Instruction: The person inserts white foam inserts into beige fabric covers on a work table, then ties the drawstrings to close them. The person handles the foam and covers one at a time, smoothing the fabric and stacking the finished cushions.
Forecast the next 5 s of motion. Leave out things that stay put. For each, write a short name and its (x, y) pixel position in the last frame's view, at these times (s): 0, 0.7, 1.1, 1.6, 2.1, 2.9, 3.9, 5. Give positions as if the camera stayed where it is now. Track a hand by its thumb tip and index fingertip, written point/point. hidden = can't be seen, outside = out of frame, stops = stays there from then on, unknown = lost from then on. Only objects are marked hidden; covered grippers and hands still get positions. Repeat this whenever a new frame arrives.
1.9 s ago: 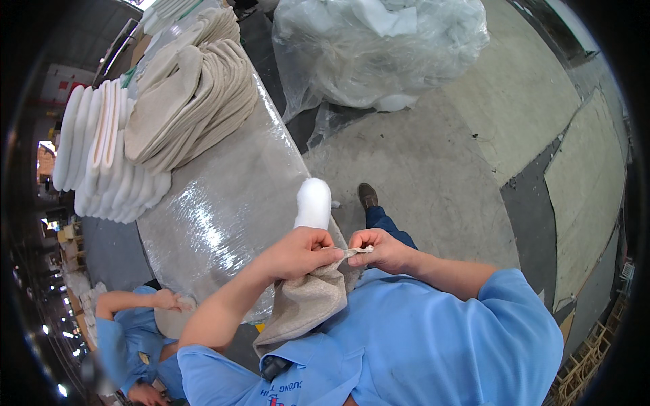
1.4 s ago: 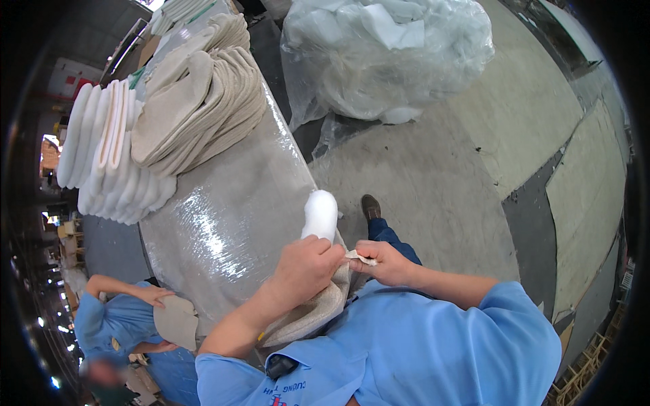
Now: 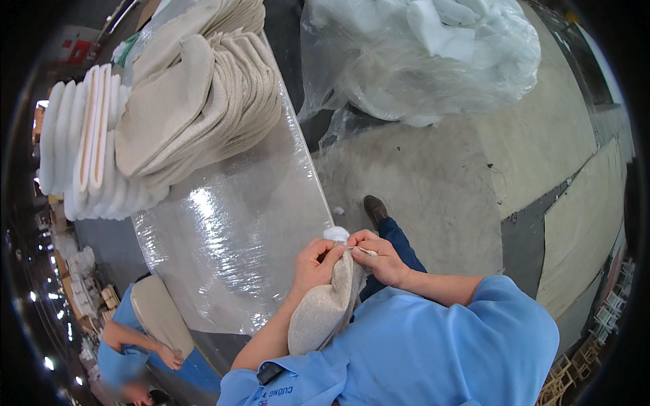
beige fabric cover: (323, 308) (320, 293) (327, 294) (351, 304) (357, 314) (371, 312) (353, 295) (356, 288)
white foam insert: (335, 235) (338, 234) (342, 235) (335, 262) (334, 276) (344, 277) (343, 243) (340, 235)
left hand: (342, 249)/(341, 249) (336, 236)/(340, 240) (339, 234)/(342, 239) (327, 297)/(327, 302) (313, 320)/(316, 318) (330, 328)/(331, 328) (312, 286)/(316, 286) (323, 253)/(325, 258)
right hand: (353, 251)/(349, 258) (346, 245)/(345, 254) (345, 246)/(342, 254) (366, 250)/(358, 250) (380, 241)/(372, 243) (395, 230)/(387, 234) (372, 242)/(363, 243) (350, 249)/(342, 247)

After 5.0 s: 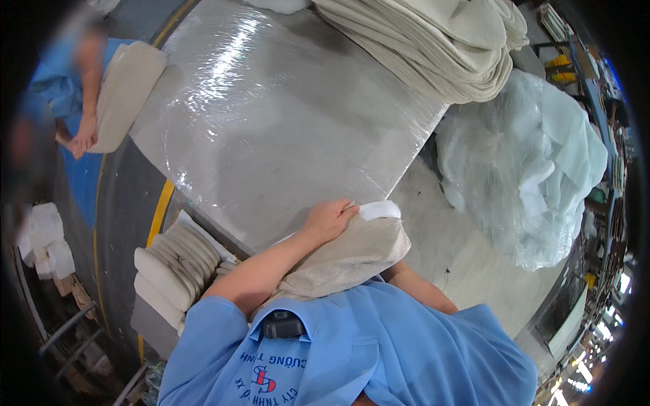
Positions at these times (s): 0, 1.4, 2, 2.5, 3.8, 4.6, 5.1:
beige fabric cover: (343, 259) (295, 264) (299, 217) (334, 228) (354, 262) (362, 262) (377, 255)
white foam insert: (378, 211) (247, 278) (209, 184) (332, 146) (388, 211) (387, 215) (403, 214)
left hand: (356, 209)/(346, 213) (285, 298)/(287, 288) (248, 212)/(270, 194) (326, 154)/(333, 151) (364, 209)/(357, 218) (391, 201)/(379, 208) (399, 203)/(387, 208)
right hand: (371, 227)/(360, 218) (363, 274)/(346, 228) (320, 246)/(319, 210) (323, 264)/(354, 234) (405, 230)/(391, 230) (372, 230)/(363, 230) (402, 237)/(399, 235)

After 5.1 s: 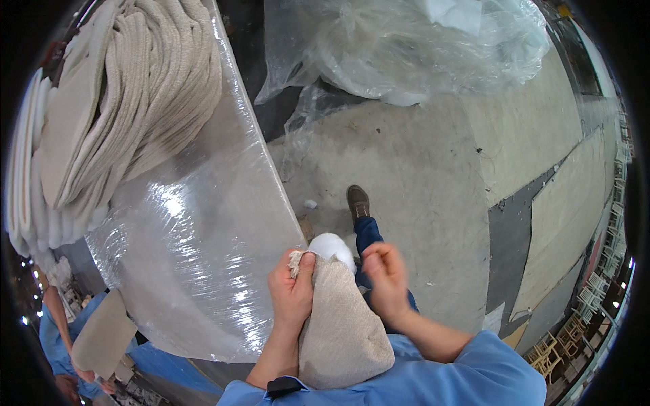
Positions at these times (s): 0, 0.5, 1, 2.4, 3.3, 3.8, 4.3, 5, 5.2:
beige fabric cover: (340, 325) (348, 332) (350, 318) (350, 309) (332, 302) (360, 331) (345, 317) (318, 292) (295, 322)
white foam insert: (331, 249) (323, 245) (339, 237) (329, 219) (330, 222) (304, 308) (365, 235) hidden hidden
left hand: (309, 252)/(311, 262) (320, 257)/(316, 262) (331, 238)/(329, 240) (341, 223)/(334, 228) (335, 232)/(324, 231) (325, 339)/(323, 335) (292, 292)/(291, 287) (260, 295)/(258, 290) (254, 290)/(252, 290)
right hand: (361, 261)/(358, 260) (333, 258)/(349, 263) (349, 238)/(362, 242) (357, 228)/(354, 236) (340, 255)/(323, 261) (366, 272)/(352, 276) (372, 267)/(360, 268) (374, 244)/(364, 230) (358, 332)/(344, 307)

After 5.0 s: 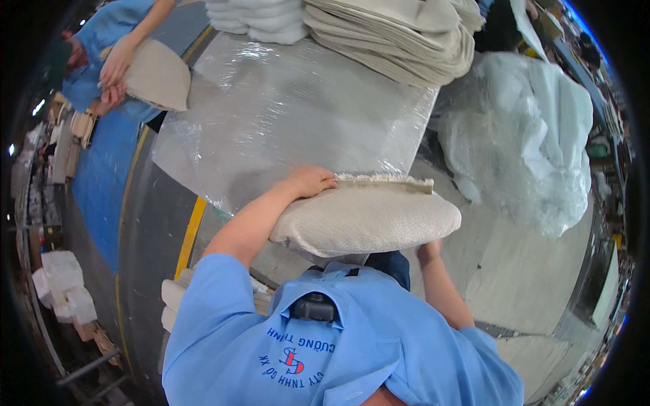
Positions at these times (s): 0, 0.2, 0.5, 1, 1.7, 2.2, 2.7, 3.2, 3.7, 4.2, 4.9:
beige fabric cover: (366, 218) (350, 215) (334, 214) (357, 174) (356, 245) (380, 247) (370, 248) (366, 250) (368, 250) (371, 253) (365, 255)
white foam insert: hidden hidden hidden (291, 95) (405, 222) (404, 228) (395, 232) (392, 234) (394, 236) stops
left hand: (329, 187)/(323, 187) (325, 183)/(317, 185) (258, 152)/(263, 160) (320, 150)/(319, 143) (372, 208)/(373, 200) (402, 225)/(402, 228) (398, 226)/(397, 228) stops
right hand: (424, 212)/(420, 204) (419, 224)/(435, 192) (375, 224)/(372, 194) (377, 211)/(391, 186) (351, 274)/(345, 267) (404, 244)/(401, 240) (380, 253)/(385, 251) (375, 256)/(372, 254) (385, 255)/(379, 251) (387, 262)/(385, 262) (392, 256)/(387, 257)

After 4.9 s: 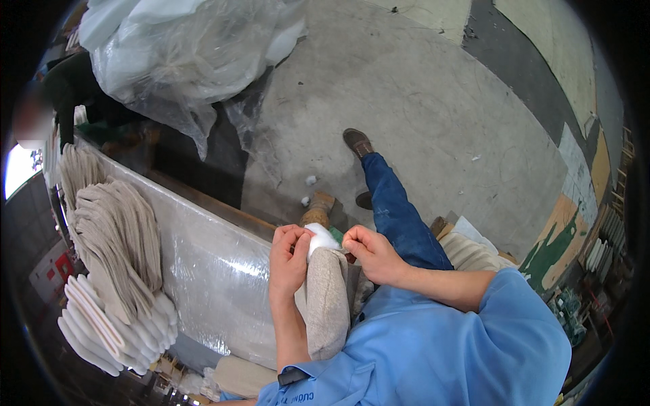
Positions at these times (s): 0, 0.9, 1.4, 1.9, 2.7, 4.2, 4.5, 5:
beige fabric cover: (327, 302) (313, 306) (326, 287) (320, 288) (319, 293) (318, 300) (324, 290) (322, 288)
white foam insert: (322, 239) (312, 219) hidden hidden hidden hidden hidden hidden
left hand: (306, 235)/(310, 236) (312, 219)/(313, 227) (319, 211)/(308, 211) (312, 218)/(303, 217) (311, 219)/(310, 221) (321, 232)/(316, 229) (330, 211)/(321, 211) (329, 216)/(322, 219)
right hand: (344, 242)/(346, 248) (328, 251)/(322, 258) (334, 172)/(330, 183) (325, 228)/(318, 237) (323, 240)/(319, 248) (319, 232)/(318, 239) (327, 229)/(324, 232) (335, 239)/(328, 238)

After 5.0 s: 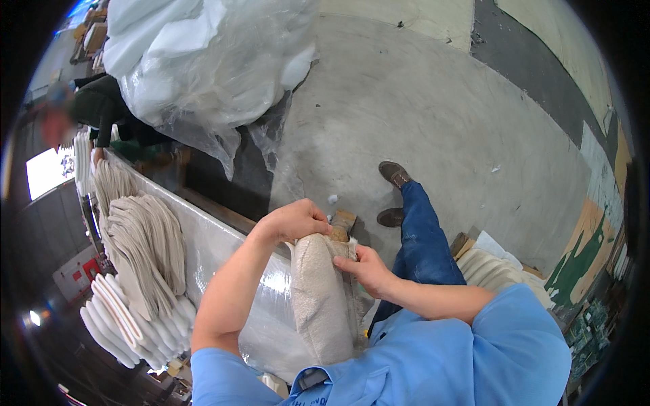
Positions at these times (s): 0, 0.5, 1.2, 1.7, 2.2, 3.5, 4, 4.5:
beige fabric cover: (322, 297) (320, 289) (348, 276) (343, 277) (326, 283) (318, 297) (332, 289) (337, 304)
left hand: (329, 231)/(325, 234) (323, 218)/(324, 226) (307, 215)/(313, 217) (306, 219)/(312, 221) (307, 227)/(310, 238) (293, 236)/(297, 245) (279, 246)/(287, 240) (334, 352)/(336, 340)
right hand: (336, 252)/(331, 252) (336, 229)/(326, 235) (328, 219)/(323, 228) (324, 218)/(321, 228) (311, 221)/(308, 236) (292, 211)/(288, 238) (299, 200)/(304, 227) (286, 205)/(301, 218)

